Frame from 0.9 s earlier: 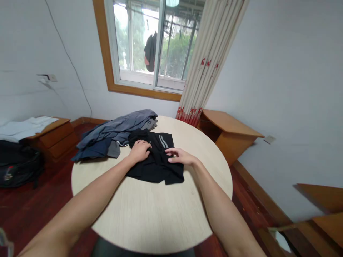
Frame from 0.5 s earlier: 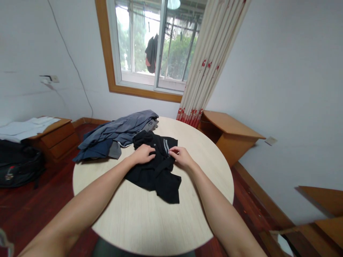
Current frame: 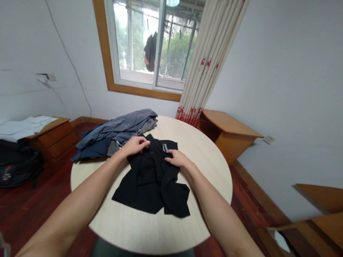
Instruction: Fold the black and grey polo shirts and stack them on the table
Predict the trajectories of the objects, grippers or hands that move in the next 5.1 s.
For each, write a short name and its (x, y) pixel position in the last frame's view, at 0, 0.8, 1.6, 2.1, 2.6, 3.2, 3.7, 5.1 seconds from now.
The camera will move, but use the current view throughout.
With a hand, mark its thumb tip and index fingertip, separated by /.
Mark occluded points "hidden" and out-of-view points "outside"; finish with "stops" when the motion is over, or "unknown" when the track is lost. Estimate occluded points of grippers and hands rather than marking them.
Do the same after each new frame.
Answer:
black polo shirt with striped sleeve: (152, 176) (161, 174) (159, 172) (161, 175) (163, 177) stops
left hand: (151, 144)/(148, 148) (146, 146)/(148, 139) (124, 124)/(124, 123) (145, 143)/(142, 144) (151, 153)/(150, 151) (142, 149)/(147, 153) (143, 147)/(149, 151) (146, 143)/(144, 145)
right hand: (165, 159)/(165, 153) (197, 140)/(197, 138) (183, 146)/(186, 145) (186, 147)/(190, 145) (186, 148)/(186, 146) (179, 141)/(174, 140) (179, 146)/(178, 143) (183, 147)/(182, 143)

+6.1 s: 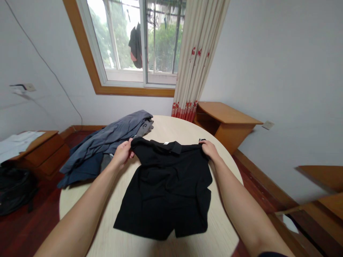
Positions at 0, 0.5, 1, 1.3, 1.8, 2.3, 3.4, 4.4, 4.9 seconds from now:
black polo shirt with striped sleeve: (169, 186) (168, 185) (169, 186) (169, 185) (168, 186) (165, 196) (164, 190) (168, 181) (168, 178)
left hand: (135, 138)/(133, 147) (145, 157)/(145, 147) (136, 151)/(139, 146) (112, 138)/(113, 141) (150, 165)/(150, 164) (155, 154)/(153, 156) (152, 148)/(152, 148) (171, 144)/(167, 138) (164, 140)/(159, 134)
right hand: (203, 145)/(198, 143) (202, 147)/(203, 140) (209, 147)/(209, 139) (208, 146)/(207, 138) (185, 148)/(184, 144) (185, 149)/(183, 153) (182, 140)/(183, 140) (171, 143)/(174, 139) (178, 138)/(181, 133)

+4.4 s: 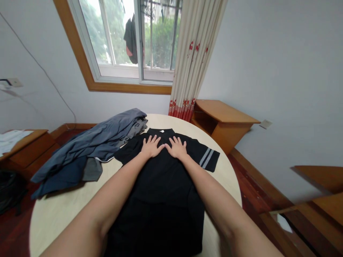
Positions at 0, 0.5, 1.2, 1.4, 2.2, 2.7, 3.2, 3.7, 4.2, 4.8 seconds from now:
black polo shirt with striped sleeve: (161, 184) (161, 180) (167, 172) (165, 173) (162, 175) (160, 179) (164, 169) (163, 210) (165, 193) (167, 186)
left hand: (165, 144)/(161, 138) (158, 141)/(152, 134) (161, 134)/(156, 128) (163, 134)/(159, 129) (138, 182)/(144, 183) (133, 238)/(147, 237) (119, 194)/(128, 177) outside/(107, 232) (160, 169)/(161, 159) (147, 165)/(144, 154)
right hand: (165, 144)/(169, 139) (173, 138)/(176, 132) (175, 132)/(178, 127) (171, 132)/(173, 129) (204, 164)/(196, 158) (196, 219)/(195, 219) (242, 166)/(232, 166) (269, 197)/(251, 188) (163, 162)/(164, 152) (194, 154)/(196, 147)

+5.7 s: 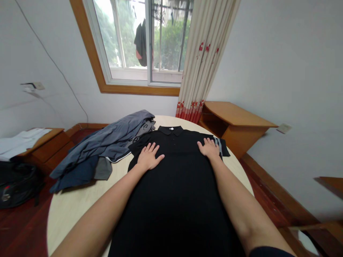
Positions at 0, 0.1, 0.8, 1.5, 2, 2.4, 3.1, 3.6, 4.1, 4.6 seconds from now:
black polo shirt with striped sleeve: (174, 184) (174, 184) (173, 179) (173, 184) (175, 183) (172, 177) (174, 177) (176, 182) (174, 180) (176, 174)
left hand: (164, 156)/(159, 146) (163, 156)/(159, 148) (150, 140)/(146, 139) (135, 135)/(132, 131) (147, 136)/(143, 137) (148, 135)/(146, 136) (157, 144)/(152, 139) (158, 148)/(153, 140) (170, 142)/(164, 136) (168, 139)/(163, 132)
right hand: (199, 142)/(205, 139) (200, 142)/(205, 139) (197, 143)/(199, 140) (197, 143)/(198, 141) (198, 145)/(200, 142) (198, 144)/(200, 141) (198, 143)/(199, 142) (202, 144)/(207, 142) (181, 139)/(185, 135) (188, 134)/(192, 132)

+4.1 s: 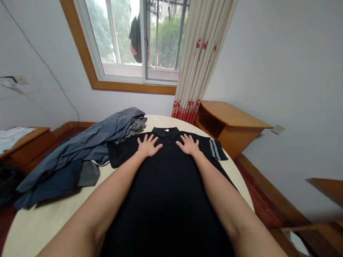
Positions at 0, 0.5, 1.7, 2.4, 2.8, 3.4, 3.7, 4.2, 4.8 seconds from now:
black polo shirt with striped sleeve: (167, 186) (169, 179) (165, 189) (167, 189) (167, 191) (166, 190) (167, 191) (165, 191) (165, 185)
left hand: (163, 144)/(158, 137) (162, 140)/(157, 133) (124, 145)/(118, 140) (119, 143)/(116, 140) (129, 129)/(127, 123) (143, 154)/(138, 147) (136, 160)/(137, 151) (131, 157)/(135, 152) (127, 155)/(132, 157)
right hand: (176, 141)/(181, 136) (184, 135)/(188, 132) (168, 152)/(171, 146) (169, 154)/(171, 147) (169, 154)/(171, 147) (169, 154)/(171, 147) (169, 154)/(171, 147) (166, 154)/(165, 147) (154, 148)/(153, 145)

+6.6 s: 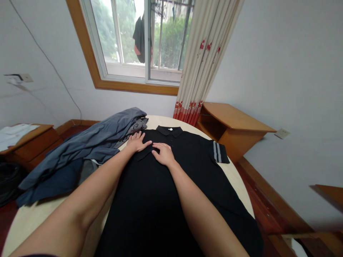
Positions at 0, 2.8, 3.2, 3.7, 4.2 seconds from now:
black polo shirt with striped sleeve: (165, 186) hidden (171, 190) stops

